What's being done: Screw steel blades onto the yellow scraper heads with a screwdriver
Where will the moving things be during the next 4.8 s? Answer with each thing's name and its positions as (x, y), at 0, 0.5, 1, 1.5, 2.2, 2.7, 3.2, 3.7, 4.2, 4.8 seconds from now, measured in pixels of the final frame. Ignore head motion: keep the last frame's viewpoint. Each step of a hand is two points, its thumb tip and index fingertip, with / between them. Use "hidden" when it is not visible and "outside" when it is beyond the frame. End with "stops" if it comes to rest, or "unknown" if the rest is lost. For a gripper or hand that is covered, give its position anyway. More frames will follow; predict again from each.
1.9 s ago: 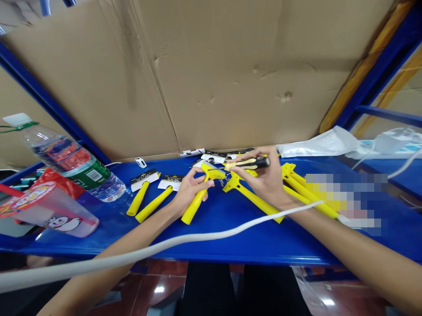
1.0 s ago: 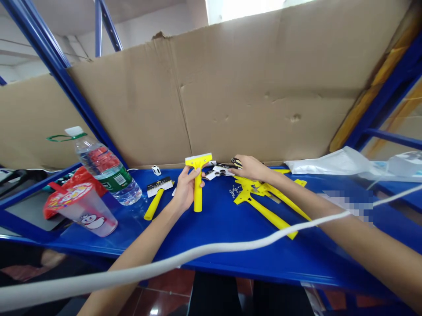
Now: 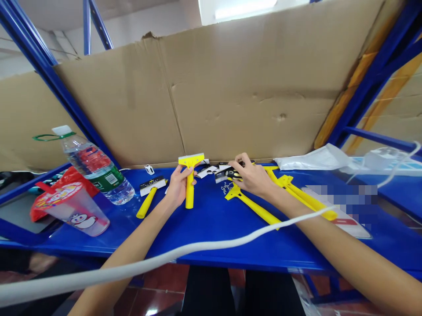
black and yellow screwdriver: (235, 175) (233, 180) (229, 185) (228, 186) (230, 182) (240, 172) (233, 180) (236, 176) (234, 181) (235, 176)
yellow scraper: (190, 178) (195, 179) (190, 173) (192, 152) (216, 164) (230, 190) (221, 189) (224, 180) (230, 191) (233, 178)
black and white packaging card: (223, 174) (218, 180) (216, 175) (214, 174) (215, 171) (218, 169) (214, 168) (219, 160) stops
left hand: (196, 169)/(191, 162) (194, 166)/(191, 162) (181, 159)/(182, 157) (178, 135)/(177, 130) (207, 153)/(207, 153) (220, 171)/(219, 167) (218, 165)/(212, 154) (217, 184)/(208, 140) (212, 165)/(208, 152) (194, 146)/(215, 152)
right hand: (234, 177)/(229, 165) (232, 180)/(224, 167) (237, 183)/(227, 179) (235, 182)/(224, 182) (237, 181)/(223, 171) (226, 170)/(233, 158) (218, 185)/(218, 179) (222, 179)/(226, 181) (220, 186)/(218, 182) (219, 181)/(226, 153)

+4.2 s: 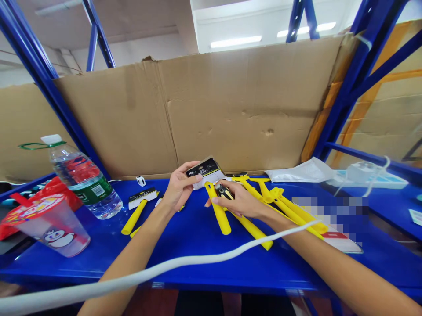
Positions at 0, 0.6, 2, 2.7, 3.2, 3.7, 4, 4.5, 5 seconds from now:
black and yellow screwdriver: (226, 192) (226, 188) (232, 200) (241, 174) (239, 180) (238, 195) (238, 179) (257, 161) (243, 171)
yellow scraper: (216, 201) (218, 189) (179, 214) (165, 219) stops
black and white packaging card: (205, 173) (205, 171) (196, 194) (182, 199) stops
yellow scraper: (247, 225) (247, 225) (246, 222) (236, 191) (213, 192) (202, 198) (208, 189) (220, 208) (208, 218)
steel blade: hidden hidden hidden hidden hidden hidden hidden (242, 174) (223, 188)
left hand: (203, 176)/(200, 164) (186, 157)/(207, 163) (198, 193)/(192, 183) (211, 187)/(209, 177) (221, 199)/(218, 185) (208, 203)/(209, 195) (213, 196)/(212, 183) (231, 193)/(224, 196) (221, 202)/(221, 211)
right hand: (211, 198)/(210, 194) (211, 193)/(217, 165) (224, 213)/(229, 198) (225, 173)/(237, 156) (228, 186)/(229, 175) (241, 199)/(235, 196) (242, 182)/(234, 178) (244, 161)/(243, 161) (228, 173)/(230, 173)

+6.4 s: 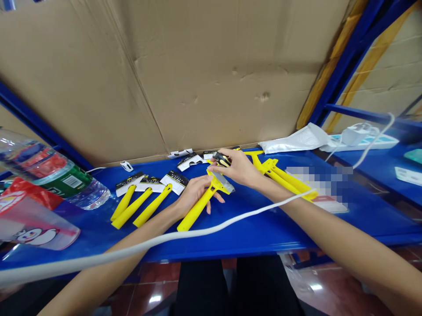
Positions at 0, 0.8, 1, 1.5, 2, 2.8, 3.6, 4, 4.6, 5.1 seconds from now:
black and yellow screwdriver: (224, 161) (222, 168) (223, 164) (226, 167) (235, 149) (224, 163) (225, 162) (227, 161) (227, 160) (228, 158)
yellow scraper: (203, 201) (188, 190) (192, 193) (195, 197) (197, 200) (197, 198) (197, 197) (197, 196) (197, 199) (202, 198)
steel blade: (223, 180) (193, 160) (199, 164) (206, 171) (208, 173) (207, 172) hidden hidden hidden hidden
yellow clamp plate: hidden hidden hidden (219, 165) (219, 152) (204, 168) (207, 171) (207, 170) (210, 173) (212, 172)
left hand: (217, 177)/(222, 183) (199, 161)/(196, 165) (204, 166)/(203, 169) (210, 171)/(209, 174) (213, 174)/(211, 177) (209, 173)/(210, 171) (207, 170)/(210, 171) (209, 169)/(210, 171) (213, 173)/(214, 172) (215, 174)/(217, 173)
right hand: (209, 167)/(213, 164) (228, 172)/(222, 168) (230, 168)/(222, 164) (225, 171)/(224, 165) (220, 149)/(220, 141) (207, 170)/(211, 167) (209, 170)/(212, 168) (210, 174)/(214, 165) (210, 173)/(214, 166) (210, 171)/(214, 162)

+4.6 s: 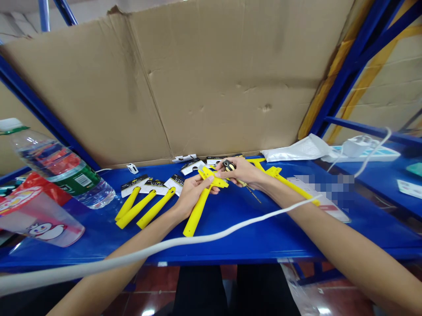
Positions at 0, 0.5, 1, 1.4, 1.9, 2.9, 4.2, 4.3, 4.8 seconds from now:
yellow scraper: (200, 202) (205, 202) (205, 202) (204, 202) (206, 201) (204, 199) (205, 197) (205, 197) (197, 190)
steel blade: hidden hidden hidden hidden hidden hidden (221, 173) (221, 173) (207, 160)
yellow clamp plate: (213, 177) (216, 176) (217, 179) (216, 179) (216, 177) (217, 176) (218, 176) (218, 176) (205, 165)
left hand: (216, 177)/(217, 177) (218, 178)/(220, 177) (221, 180)/(221, 178) (221, 180)/(220, 179) (220, 181)/(220, 176) (220, 180)/(221, 179) (219, 180)/(222, 180) (219, 180)/(222, 180) (209, 170)/(209, 169)
right hand: (213, 177)/(218, 171) (213, 175)/(218, 167) (214, 174)/(219, 169) (213, 174)/(218, 171) (214, 174)/(218, 168) (214, 174)/(220, 169) (216, 172)/(219, 170) (217, 172)/(220, 170) (216, 159)/(222, 165)

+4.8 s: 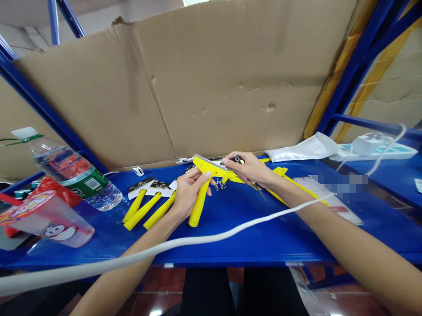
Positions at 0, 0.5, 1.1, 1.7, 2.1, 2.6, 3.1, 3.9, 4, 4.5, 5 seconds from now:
black and yellow screwdriver: (239, 162) (231, 180) (230, 183) (228, 185) (226, 185) (226, 187) (223, 188) (225, 181) (226, 180) (229, 176) (230, 176)
yellow scraper: (201, 192) (197, 184) (199, 189) (199, 190) (200, 191) (200, 192) (200, 191) (208, 207) (207, 207) (206, 207) (204, 203)
steel blade: (210, 162) (203, 156) (209, 162) hidden hidden hidden hidden hidden hidden hidden hidden
yellow clamp plate: (209, 168) (202, 161) (208, 168) (207, 169) (208, 169) (208, 170) (208, 169) (224, 189) (225, 188) (226, 190) (218, 183)
left hand: (213, 172)/(212, 171) (206, 166)/(199, 165) (209, 170)/(204, 170) (211, 172)/(204, 173) (212, 173)/(206, 173) (213, 173)/(205, 174) (210, 173)/(204, 174) (225, 190)/(221, 190) (226, 190)/(221, 191) (225, 191)/(224, 190) (219, 184)/(218, 185)
right hand: (220, 161)/(226, 167) (229, 185)/(226, 181) (226, 187)/(225, 187) (224, 188)/(222, 189) (223, 187)/(221, 188) (224, 189)/(223, 191) (224, 190)/(222, 188) (218, 183)/(218, 183) (219, 184)/(218, 184) (219, 182)/(218, 181) (219, 185)/(219, 182)

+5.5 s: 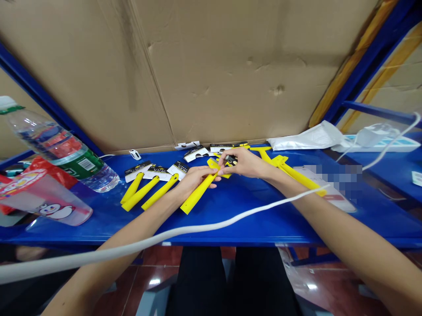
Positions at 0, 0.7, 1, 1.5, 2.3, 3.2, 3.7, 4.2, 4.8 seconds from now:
black and yellow screwdriver: (231, 161) (232, 160) (234, 155) (233, 159) (233, 160) (236, 157) (239, 156) (229, 167) (230, 166)
yellow scraper: (202, 187) (202, 186) (204, 190) (206, 193) (204, 191) (216, 172) (216, 169) (189, 166) (187, 166)
steel blade: hidden hidden (228, 171) (231, 175) (230, 173) hidden hidden (203, 133) (203, 132)
yellow clamp plate: (218, 169) (218, 168) (224, 173) (228, 177) (226, 176) (227, 166) (226, 163) (201, 140) (201, 139)
left hand: (218, 170)/(218, 170) (219, 169)/(217, 170) (223, 175)/(223, 175) (226, 179)/(225, 179) (226, 177)/(223, 177) (218, 182)/(231, 175) (218, 178)/(230, 170) (196, 151)/(189, 142) (194, 153)/(188, 142)
right hand: (217, 171)/(221, 167) (223, 169)/(219, 166) (221, 160)/(222, 157) (219, 166)/(219, 164) (217, 168)/(220, 166) (222, 164)/(227, 167) (219, 158)/(227, 163) (224, 178)/(223, 173) (227, 171)/(224, 173)

